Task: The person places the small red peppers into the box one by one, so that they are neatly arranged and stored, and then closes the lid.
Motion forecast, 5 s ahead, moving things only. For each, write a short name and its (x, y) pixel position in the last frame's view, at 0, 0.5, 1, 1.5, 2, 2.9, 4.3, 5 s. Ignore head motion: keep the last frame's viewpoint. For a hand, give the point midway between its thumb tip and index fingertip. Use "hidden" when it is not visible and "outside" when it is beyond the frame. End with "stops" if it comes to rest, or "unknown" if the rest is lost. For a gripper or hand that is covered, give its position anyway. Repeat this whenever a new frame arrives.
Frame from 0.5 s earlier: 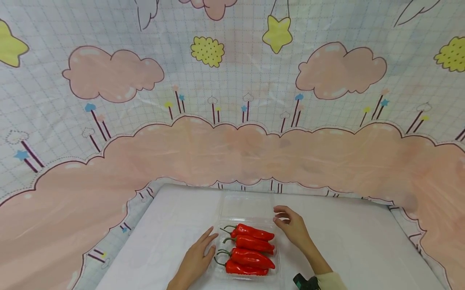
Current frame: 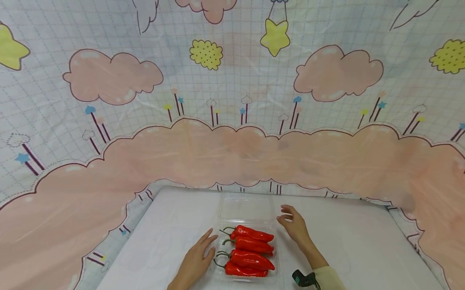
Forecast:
left hand: (211, 241) (211, 241) (211, 241) (211, 241) (211, 241) (211, 241) (205, 228) (200, 194)

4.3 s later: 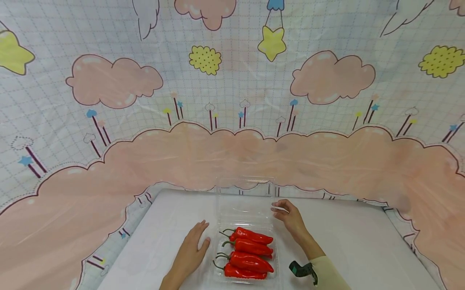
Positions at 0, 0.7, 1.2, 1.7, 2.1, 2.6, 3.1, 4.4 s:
clear plastic hinged box lid: (245, 201) (245, 202) (245, 202) (245, 202) (246, 203) (245, 207) (245, 211) (247, 222)
left hand: (205, 230) (199, 196) (202, 185) (206, 186) (207, 188) (206, 197) (205, 205) (209, 224)
right hand: (269, 209) (269, 210) (269, 211) (270, 209) (272, 199) (276, 199) (276, 206) (277, 224)

